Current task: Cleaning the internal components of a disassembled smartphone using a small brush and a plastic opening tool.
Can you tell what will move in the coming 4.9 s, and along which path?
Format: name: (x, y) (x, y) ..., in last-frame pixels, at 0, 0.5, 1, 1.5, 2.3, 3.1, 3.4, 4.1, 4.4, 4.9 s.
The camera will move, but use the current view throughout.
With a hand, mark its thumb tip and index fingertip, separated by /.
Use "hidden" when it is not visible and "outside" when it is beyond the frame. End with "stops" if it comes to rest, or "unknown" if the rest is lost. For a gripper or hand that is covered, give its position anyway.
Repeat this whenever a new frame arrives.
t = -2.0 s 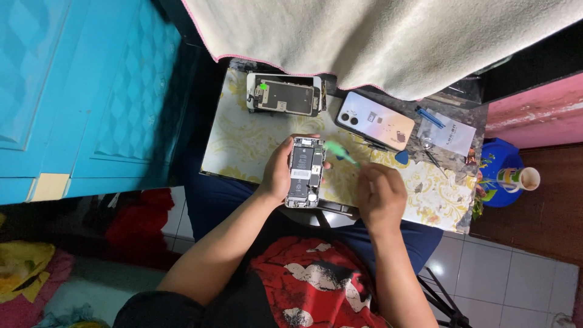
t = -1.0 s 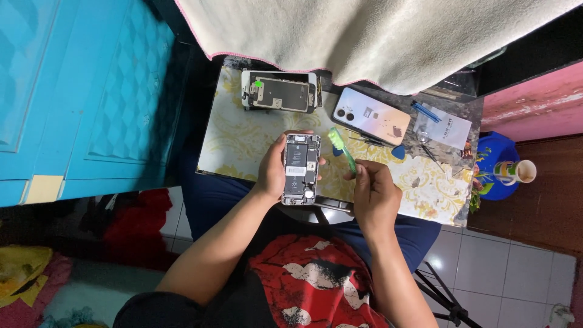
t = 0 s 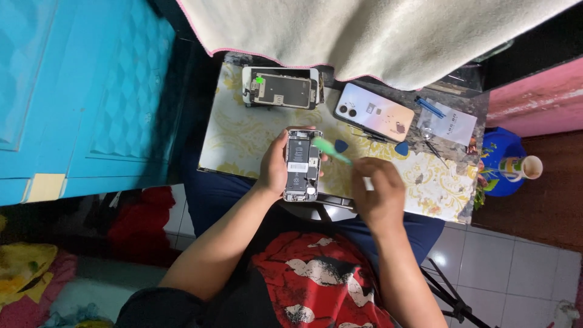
opened smartphone body with exposed battery: (302, 166) (303, 167) (300, 164) (298, 165) (292, 159) (289, 153) (286, 151) (272, 142) (271, 139) (272, 137)
green toothbrush: (353, 164) (365, 160) (340, 165) (340, 159) (340, 145) (332, 154) (331, 156) (340, 175) (331, 174) (335, 180)
left hand: (288, 132)/(316, 128) (289, 133)/(316, 128) (285, 131)/(312, 127) (282, 132)/(307, 127) (272, 129)/(292, 119) (265, 121)/(286, 111) (259, 118)/(283, 107) (237, 116)/(262, 100) (236, 112)/(258, 95) (236, 108)/(257, 95)
right hand: (355, 168)/(353, 169) (372, 163)/(367, 164) (348, 167)/(344, 168) (343, 165)/(341, 163) (340, 147)/(343, 149) (333, 159)/(337, 159) (333, 162)/(339, 162) (339, 177)/(347, 181) (328, 176)/(336, 179) (333, 181)/(340, 183)

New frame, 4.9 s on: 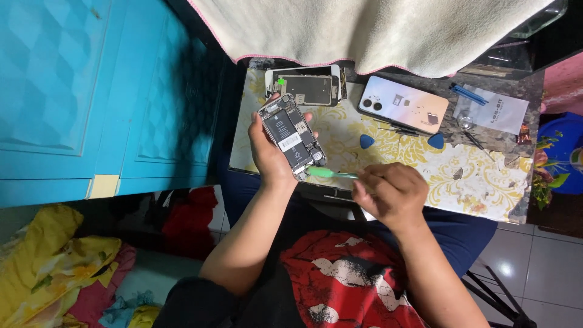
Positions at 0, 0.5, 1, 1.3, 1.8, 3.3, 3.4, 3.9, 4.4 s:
opened smartphone body with exposed battery: (292, 138) (290, 137) (289, 138) (290, 138) (288, 137) (281, 130) (282, 131) (313, 160) (315, 177)
green toothbrush: (356, 178) (356, 179) (352, 169) (348, 175) (350, 179) (351, 145) stops
blue triangular opening pick: (366, 141) (366, 141) (366, 141) (366, 141) (366, 141) (365, 134) (363, 131) (354, 138) (343, 145)
small silver bar-shaped phone component: (303, 165) (302, 167) (300, 168) (299, 169) (300, 166) (307, 139) (309, 139) (334, 138) (324, 153)
left hand: (256, 112)/(277, 99) (253, 115)/(275, 97) (252, 117)/(275, 96) (253, 116)/(277, 97) (252, 116)/(275, 97) (265, 123)/(262, 121) (265, 133)/(262, 134) (315, 174)/(298, 153) (328, 171)/(332, 149)
right hand: (353, 179)/(361, 181) (354, 182)/(359, 178) (351, 175)/(360, 176) (348, 180)/(356, 181) (349, 180)/(354, 181) (375, 138)/(376, 131) (371, 139)/(359, 139) (335, 145)/(333, 161) (353, 146)/(344, 159)

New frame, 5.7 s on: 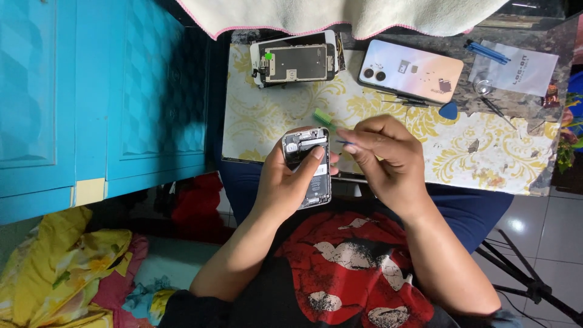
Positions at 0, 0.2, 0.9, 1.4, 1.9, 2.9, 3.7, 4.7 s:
opened smartphone body with exposed battery: (307, 169) (306, 170) (306, 168) (305, 170) (306, 173) (311, 174) (309, 179) (313, 186)
blue triangular opening pick: (343, 142) (330, 154) (324, 153) (322, 155) (324, 159) (360, 140) (348, 153) (331, 147)
small silver bar-shaped phone component: (313, 142) (311, 144) (310, 146) (310, 145) (313, 147) (322, 147) (318, 154) (324, 158)
left hand: (325, 155)/(326, 143) (321, 157)/(320, 140) (314, 156)/(313, 136) (309, 163)/(313, 144) (309, 157)/(316, 153) (316, 151)/(317, 160) (316, 161)/(320, 162) (321, 163)/(325, 159)
right hand: (348, 144)/(342, 131) (336, 155)/(337, 158) (335, 157)/(334, 163) (328, 164)/(327, 167) (330, 165)/(328, 167) (367, 142)/(371, 136) (354, 154)/(354, 148) (333, 150)/(335, 140)

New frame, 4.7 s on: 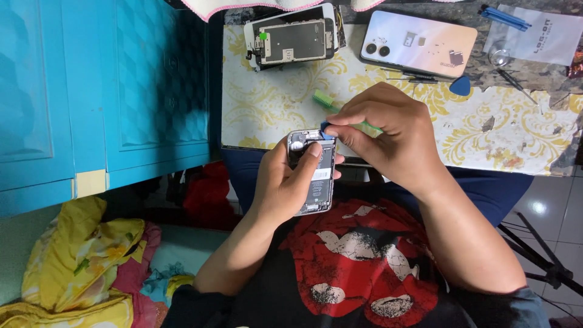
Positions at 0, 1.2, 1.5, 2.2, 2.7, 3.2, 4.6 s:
opened smartphone body with exposed battery: (311, 172) (313, 145) (314, 141) (316, 140) (312, 138) (308, 137) (313, 140)
green toothbrush: (359, 121) (359, 121) (359, 121) (359, 121) (359, 121) (370, 90) (341, 64)
blue triangular opening pick: (326, 130) (320, 109) (322, 101) (322, 104) (345, 101) (334, 107) (356, 112)
small silver bar-shaped phone component: (322, 142) (321, 116) (322, 114) (324, 113) (318, 110) (313, 107) (318, 113)
left hand: (318, 148)/(324, 144) (335, 125)/(334, 129) (328, 119)/(327, 123) (339, 121)/(336, 125) (328, 116)/(330, 119) (319, 116)/(319, 118) (316, 123)/(321, 118)
right hand: (330, 133)/(331, 122) (323, 106)/(328, 107) (322, 100)/(328, 96) (319, 103)/(323, 95) (354, 100)/(354, 102) (344, 109)/(339, 111) (362, 116)/(362, 116)

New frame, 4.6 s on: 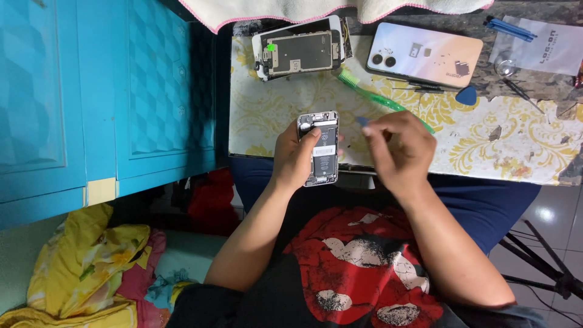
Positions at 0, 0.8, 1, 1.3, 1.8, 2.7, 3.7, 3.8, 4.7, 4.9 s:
blue triangular opening pick: (362, 122) (319, 120) (318, 120) (324, 120) (325, 124) (358, 123) (330, 135) (328, 136) (331, 131) (354, 129)
small silver bar-shaped phone component: (324, 123) (327, 127) (327, 127) (333, 131) (335, 131) (334, 124) hidden hidden hidden (330, 119)
left hand: (322, 132)/(327, 127) (331, 132)/(340, 134) (328, 131)/(336, 135) (322, 134)/(333, 131) (321, 134)/(332, 123) (327, 123)/(327, 134) (321, 123)/(327, 137) (318, 124)/(324, 139) (319, 124)/(321, 139) (323, 118)/(325, 140)
right hand: (368, 126)/(368, 126) (330, 116)/(327, 115) (328, 118)/(328, 119) (330, 115)/(326, 115) (328, 119)/(324, 118) (360, 127)/(371, 117) (337, 138)/(335, 145) (331, 141)/(332, 148) (329, 142)/(329, 142) (358, 137)/(366, 149)

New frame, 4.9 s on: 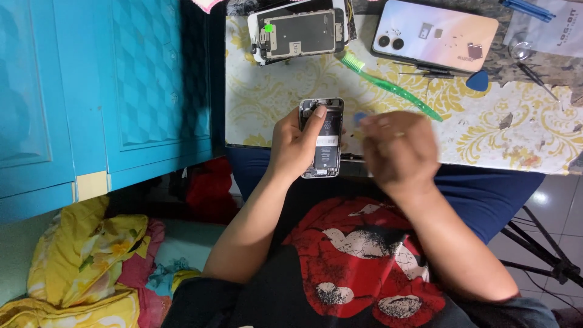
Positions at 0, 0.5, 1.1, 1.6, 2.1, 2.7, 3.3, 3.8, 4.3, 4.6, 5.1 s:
opened smartphone body with exposed battery: (321, 138) (322, 137) (319, 139) (301, 122) (305, 104) (296, 105) stops
blue triangular opening pick: (360, 119) hidden hidden hidden hidden hidden (387, 105) stops
small silver bar-shaped phone component: (333, 108) (333, 106) (330, 107) (347, 110) (360, 112) (365, 131) (361, 144) (347, 132) (327, 133) (324, 134) (323, 135)
left hand: (327, 107)/(328, 131) (322, 105)/(319, 131) (326, 106)/(333, 112) (325, 114)/(304, 76) (321, 113)/(311, 68) (353, 147)/(348, 116) (351, 147)/(354, 141) (342, 137)/(338, 130) (323, 143)/(316, 137) (318, 142)/(314, 139) (317, 142)/(313, 139)
right hand: (363, 128)/(372, 141) (353, 112)/(353, 103) (343, 105)/(348, 104) (361, 102)/(355, 117) (380, 104)/(373, 111) (371, 126)/(369, 128) (375, 143)/(369, 141) (411, 78)/(409, 86) (412, 26)/(412, 24) (423, 27)/(424, 25) (415, 33)/(413, 31)

